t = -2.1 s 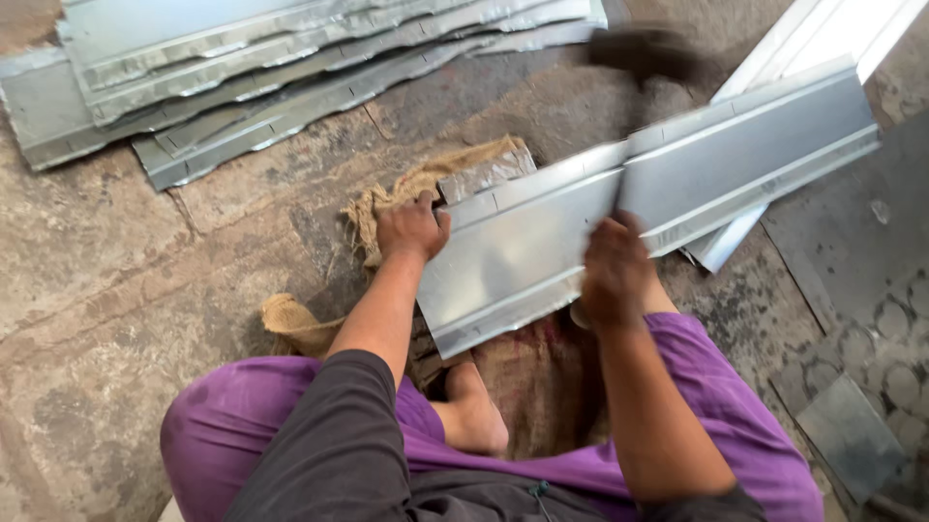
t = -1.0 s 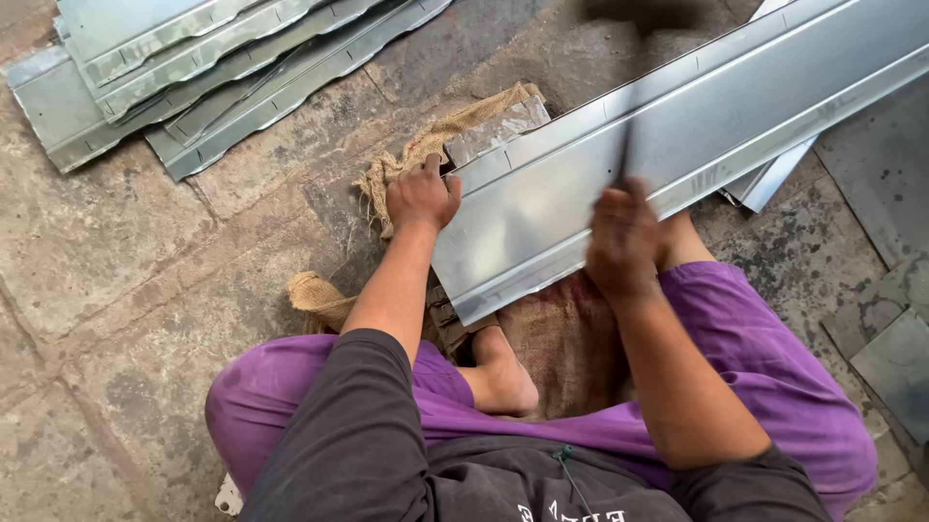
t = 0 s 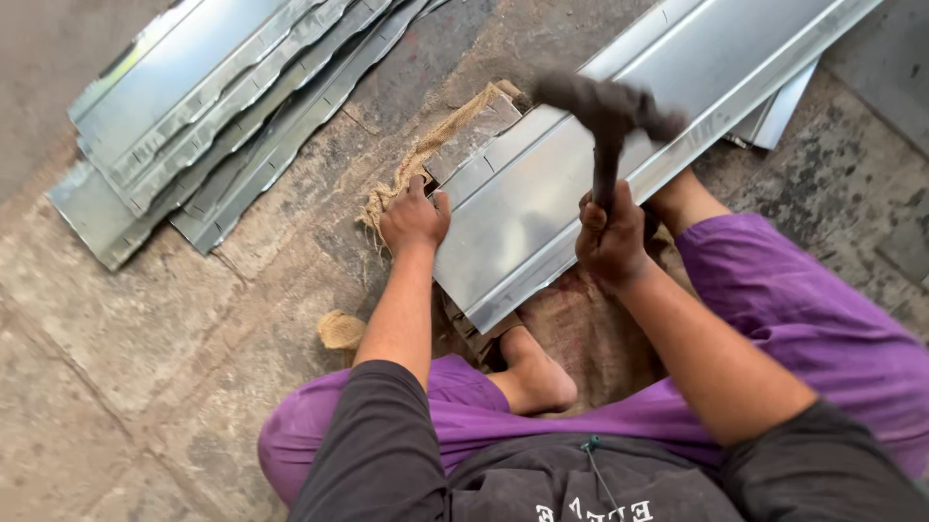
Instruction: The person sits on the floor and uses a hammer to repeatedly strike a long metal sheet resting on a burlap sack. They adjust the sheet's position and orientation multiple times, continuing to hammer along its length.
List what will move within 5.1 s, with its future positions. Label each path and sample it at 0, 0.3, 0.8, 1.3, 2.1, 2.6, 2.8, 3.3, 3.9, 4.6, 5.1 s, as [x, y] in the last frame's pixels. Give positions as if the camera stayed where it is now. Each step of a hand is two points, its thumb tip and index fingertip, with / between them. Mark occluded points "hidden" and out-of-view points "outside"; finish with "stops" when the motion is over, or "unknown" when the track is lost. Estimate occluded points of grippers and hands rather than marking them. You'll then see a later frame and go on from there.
ball-peen hammer: [607, 152] [534, 162] [599, 167] [643, 167] [922, 285] [695, 43] [898, 341] [880, 129] [634, 82] [883, 121] [581, 49]
long galvanized metal sheet: [639, 123] [628, 125] [618, 107] [584, 145] [602, 157] [603, 163] [606, 176] [606, 163] [604, 156] stops
left hand: [438, 193]/[417, 187] [434, 191]/[411, 185] [430, 171]/[413, 186] [362, 211]/[345, 220] [356, 236]/[343, 252] [359, 231]/[348, 243] [363, 231]/[351, 243] [364, 234]/[350, 245] [363, 232]/[351, 238] [356, 227]/[341, 244] [352, 226]/[340, 240]
right hand: [592, 198]/[595, 198] [565, 208]/[579, 205] [613, 214]/[615, 235] [643, 208]/[643, 229] [839, 269]/[817, 245] [690, 155]/[659, 180] [692, 206]/[665, 205] [810, 182]/[754, 143] [648, 130]/[639, 164] [767, 160]/[726, 136] [610, 136]/[601, 159]

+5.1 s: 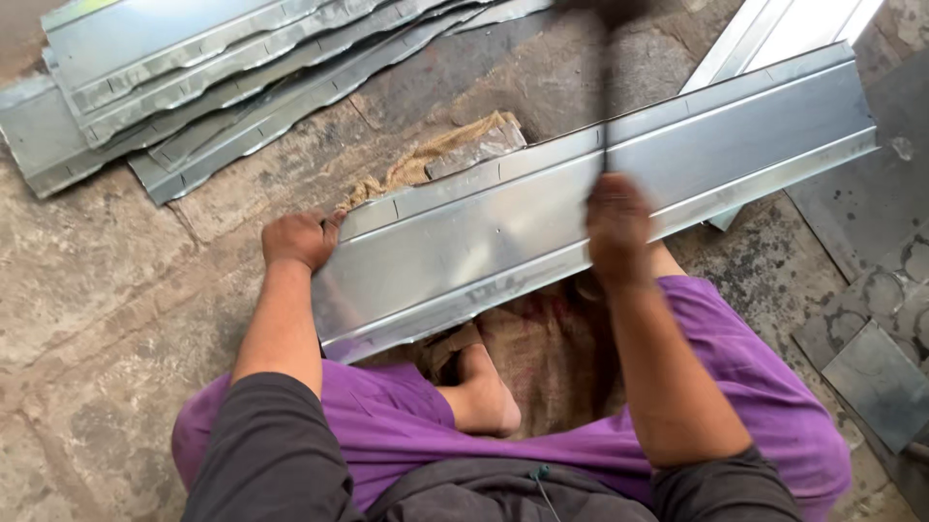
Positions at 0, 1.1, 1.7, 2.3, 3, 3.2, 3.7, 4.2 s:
ball-peen hammer: [605, 94] [550, 165] [565, 152] [556, 179] [540, 170] [572, 152] [657, 182] [602, 226]
long galvanized metal sheet: [588, 200] [599, 201] [601, 195] [609, 195] [617, 187] [611, 191] [589, 188] [547, 145]
left hand: [340, 206]/[321, 218] [349, 203]/[328, 214] [352, 200]/[330, 214] [358, 206]/[336, 219] [356, 200]/[333, 212] [357, 201]/[334, 216] [330, 186]/[298, 202] [280, 201]/[253, 200]
right hand: [613, 177]/[600, 196] [558, 206]/[559, 223] [571, 212]/[574, 219] [571, 217]/[583, 227] [554, 214]/[560, 225] [570, 211]/[571, 223] [620, 237]/[621, 239] [580, 252]/[590, 249]

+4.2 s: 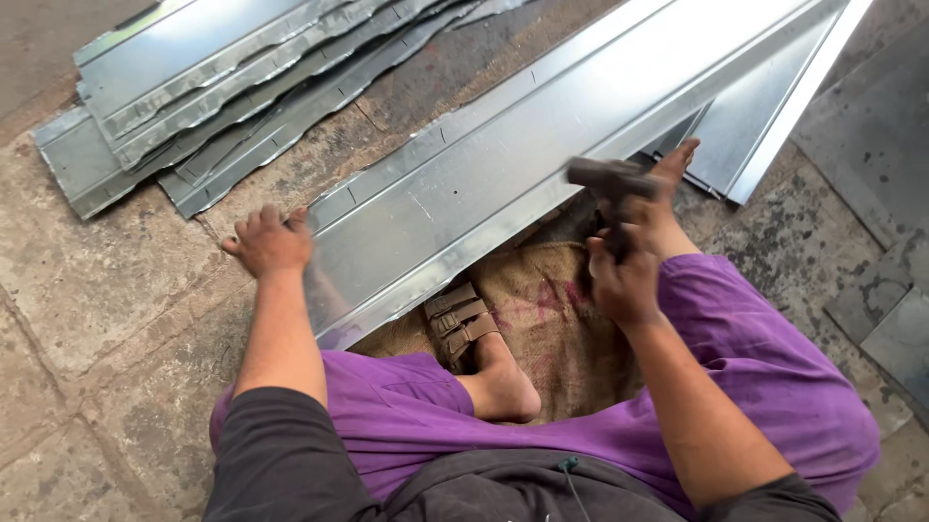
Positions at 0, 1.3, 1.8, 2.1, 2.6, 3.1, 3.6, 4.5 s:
ball-peen hammer: [615, 215] [607, 207] [890, 183] [552, 218] [619, 251] [867, 299] [866, 202] [561, 226]
long galvanized metal sheet: [559, 138] [534, 102] [538, 127] [540, 129] [533, 128] stops
left hand: [301, 211]/[278, 212] [436, 239]/[445, 201] [434, 232]/[454, 191] [438, 232]/[450, 190] [439, 236]/[448, 195] [449, 244]/[447, 197] [448, 244]/[445, 195] [441, 241]/[438, 190]
right hand: [594, 243]/[605, 239] [597, 236]/[598, 235] [737, 249]/[730, 237] [561, 237]/[567, 233] [586, 238]/[589, 238] [769, 279]/[722, 232] [764, 242]/[729, 229] [571, 229]/[576, 234]

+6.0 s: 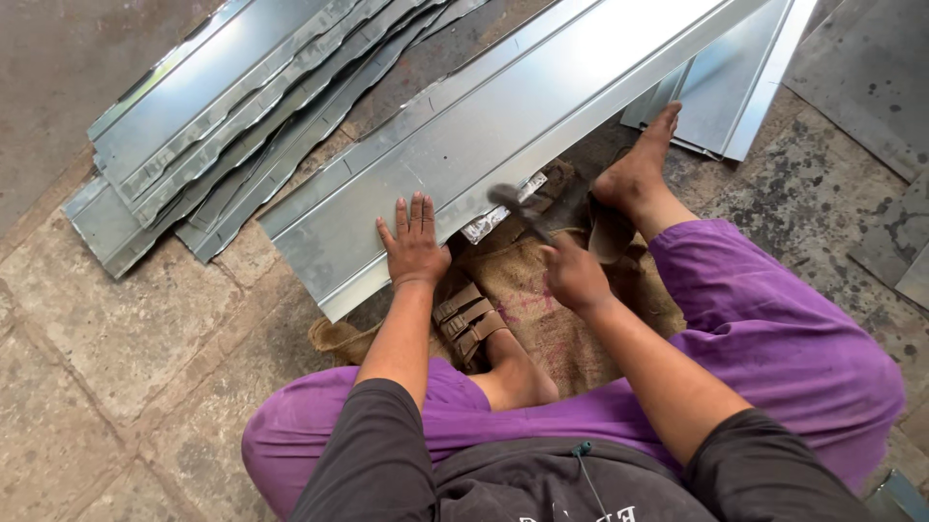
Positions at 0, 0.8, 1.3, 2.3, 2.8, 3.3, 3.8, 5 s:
ball-peen hammer: [531, 222] [587, 211] [545, 209] [565, 229] [608, 267] [656, 312] [689, 329] [732, 355]
long galvanized metal sheet: [508, 119] [516, 106] [519, 105] [508, 145] [471, 191] [447, 200] [425, 209] [432, 184]
left hand: [445, 246]/[425, 198] [441, 242]/[423, 194] [428, 232]/[429, 199] [426, 311]/[417, 250] [431, 317]/[397, 263] [438, 312]/[419, 273] [437, 308]/[415, 273] [455, 290]/[427, 237]
right hand: [546, 243]/[547, 247] [575, 235]/[575, 234] [555, 230]/[567, 237] [552, 236]/[564, 252] [593, 269]/[598, 288] [640, 310]/[641, 330] [657, 324]/[657, 340] [685, 355]/[698, 358]

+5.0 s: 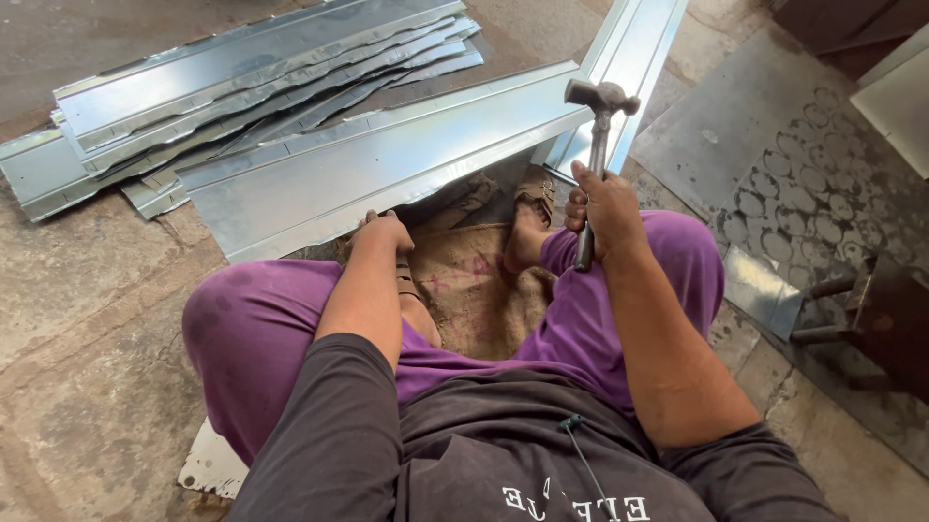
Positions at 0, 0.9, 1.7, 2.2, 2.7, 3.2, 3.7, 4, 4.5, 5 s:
ball-peen hammer: [597, 157] [646, 101] [579, 144] [538, 192] [477, 198] [467, 205] [589, 60] [507, 192] [640, 151] [631, 115]
long galvanized metal sheet: [399, 157] [415, 146] [420, 155] [406, 188] [410, 190] [401, 195] [400, 195] [404, 200] stops
left hand: [405, 244]/[385, 208] [404, 242]/[385, 206] [367, 227]/[351, 192] [362, 148]/[334, 140] [326, 168]/[304, 193] [349, 166]/[320, 158] [372, 159]/[347, 172] [370, 163]/[348, 177] [359, 163]/[345, 177] [357, 161]/[342, 177]
right hand: [575, 159]/[582, 174] [643, 119]/[632, 125] [576, 155]/[576, 165] [536, 201]/[541, 211] [493, 217]/[499, 213] [488, 225]/[495, 220] [545, 122]/[547, 117] [497, 207]/[498, 203] [516, 179]/[516, 168] [566, 140]/[558, 154]

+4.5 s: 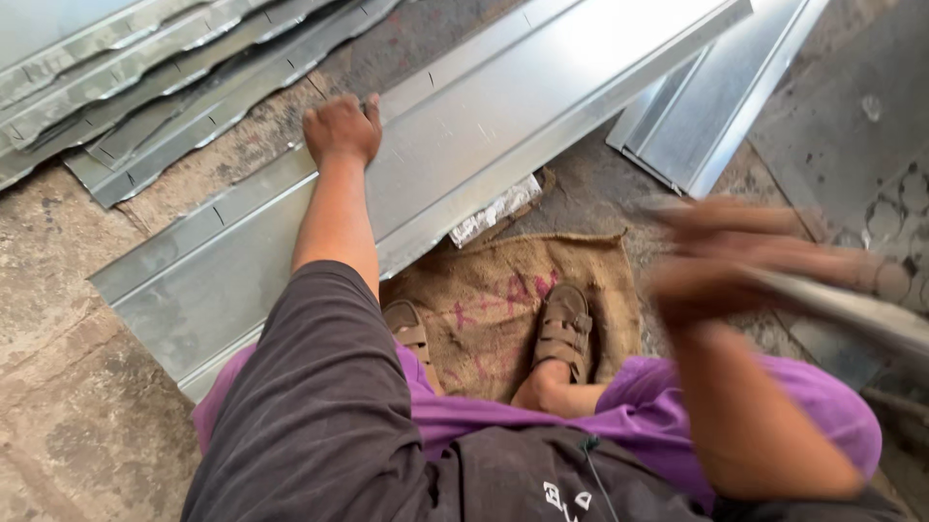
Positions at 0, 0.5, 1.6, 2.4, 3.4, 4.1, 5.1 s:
ball-peen hammer: [842, 304] [879, 292] [785, 148] [568, 226] [556, 219] [539, 221] [555, 192]
long galvanized metal sheet: [436, 160] [427, 167] [429, 160] [438, 151] [432, 163] [432, 155] [472, 148]
left hand: [374, 98]/[353, 112] [370, 96]/[349, 112] [368, 99]/[349, 113] [374, 96]/[356, 105] [372, 96]/[353, 103] [380, 107]/[360, 98] [388, 247]/[430, 188]
right hand: [605, 243]/[611, 226] [723, 261]/[696, 274] [698, 235]/[658, 241] [574, 242]/[566, 258] [574, 237]/[572, 243] [554, 239]/[554, 257] [556, 227]/[569, 237]

